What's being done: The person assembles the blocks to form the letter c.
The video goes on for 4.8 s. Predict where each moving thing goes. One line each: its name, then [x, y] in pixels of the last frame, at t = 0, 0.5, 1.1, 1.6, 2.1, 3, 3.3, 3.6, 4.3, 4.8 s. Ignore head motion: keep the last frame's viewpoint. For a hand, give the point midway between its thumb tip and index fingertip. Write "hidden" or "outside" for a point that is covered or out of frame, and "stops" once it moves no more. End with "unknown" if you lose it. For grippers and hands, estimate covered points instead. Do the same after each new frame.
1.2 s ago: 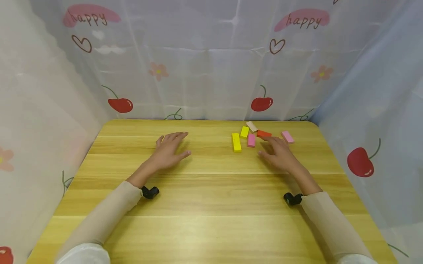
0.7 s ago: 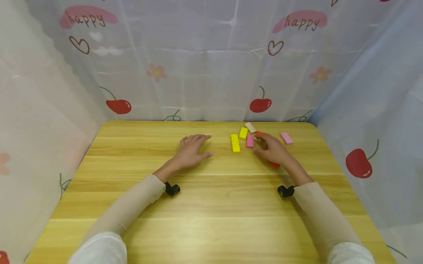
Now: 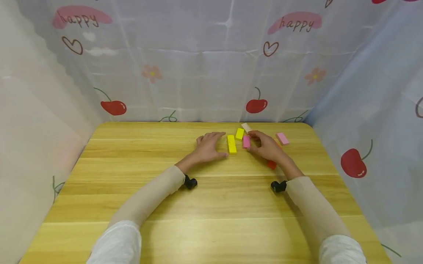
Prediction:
long yellow block: [231, 144] [232, 144] [232, 144] [230, 145] [223, 144] [206, 151] [203, 152] [196, 154] [183, 160] [177, 164]
bright pink block: [246, 142] [245, 142] [245, 142] [246, 143] [245, 144] [236, 147] [233, 149] [230, 150] [222, 152] [217, 152]
left hand: [229, 143] [233, 144] [234, 143] [232, 144] [226, 144] [209, 151] [205, 152] [198, 154] [184, 161] [178, 164]
right hand: [250, 141] [248, 142] [248, 142] [248, 142] [248, 144] [239, 147] [236, 148] [232, 150] [223, 153] [218, 153]

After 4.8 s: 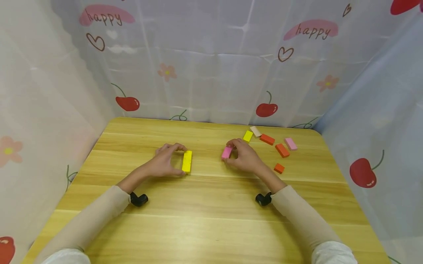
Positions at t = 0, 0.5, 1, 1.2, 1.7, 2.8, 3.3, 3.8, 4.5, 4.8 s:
bright pink block: [227, 153] [222, 153] [218, 152] [216, 151] [210, 150] [201, 145] [199, 146] [197, 146] [194, 146] [193, 146]
right hand: [227, 153] [223, 154] [219, 153] [216, 152] [211, 151] [201, 146] [200, 145] [201, 145] [197, 145] [197, 145]

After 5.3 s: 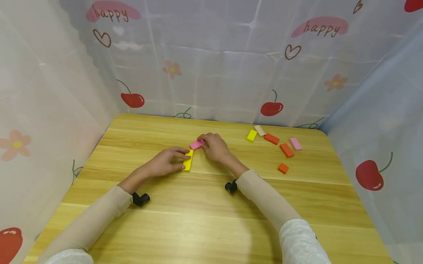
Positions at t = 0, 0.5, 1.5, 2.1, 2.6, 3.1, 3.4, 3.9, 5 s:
short yellow block: [252, 135] [252, 135] [252, 135] [251, 137] [251, 136] [248, 136] [248, 137] [246, 137] [234, 139]
right hand: [201, 143] [206, 141] [246, 136] [256, 136] [254, 135] [253, 136] [253, 136] [252, 137] [239, 139]

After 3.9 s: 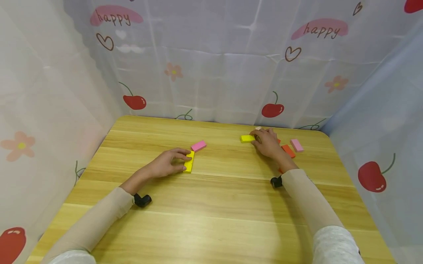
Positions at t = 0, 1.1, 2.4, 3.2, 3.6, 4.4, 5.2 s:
short yellow block: [247, 138] [235, 141] [226, 140] [221, 140] [218, 141] [214, 141] [213, 141]
right hand: [252, 138] [240, 140] [231, 140] [226, 140] [224, 140] [219, 141] [218, 142]

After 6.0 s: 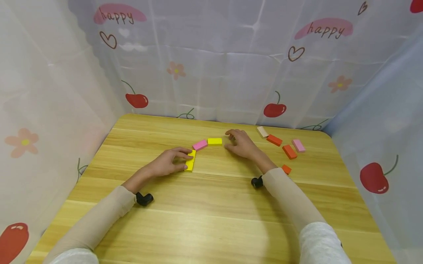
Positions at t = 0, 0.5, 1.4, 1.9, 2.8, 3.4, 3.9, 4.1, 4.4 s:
beige wooden block: [262, 131] [262, 131] [262, 131] [262, 132] [261, 131] [257, 133] [255, 136] [254, 136] [251, 138]
right hand: [227, 140] [239, 137] [267, 132] [266, 134] [266, 133] [262, 134] [260, 137] [259, 138] [257, 140]

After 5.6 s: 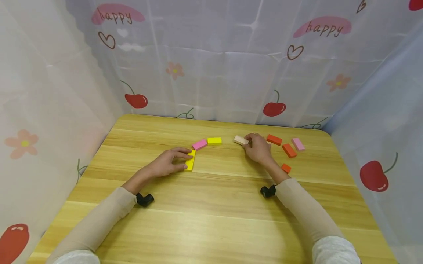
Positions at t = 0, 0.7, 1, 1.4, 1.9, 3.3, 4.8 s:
beige wooden block: [241, 141] [235, 142] [233, 142] stops
right hand: [246, 142] [240, 143] [238, 143] [236, 143] [234, 144] [233, 144] [245, 146]

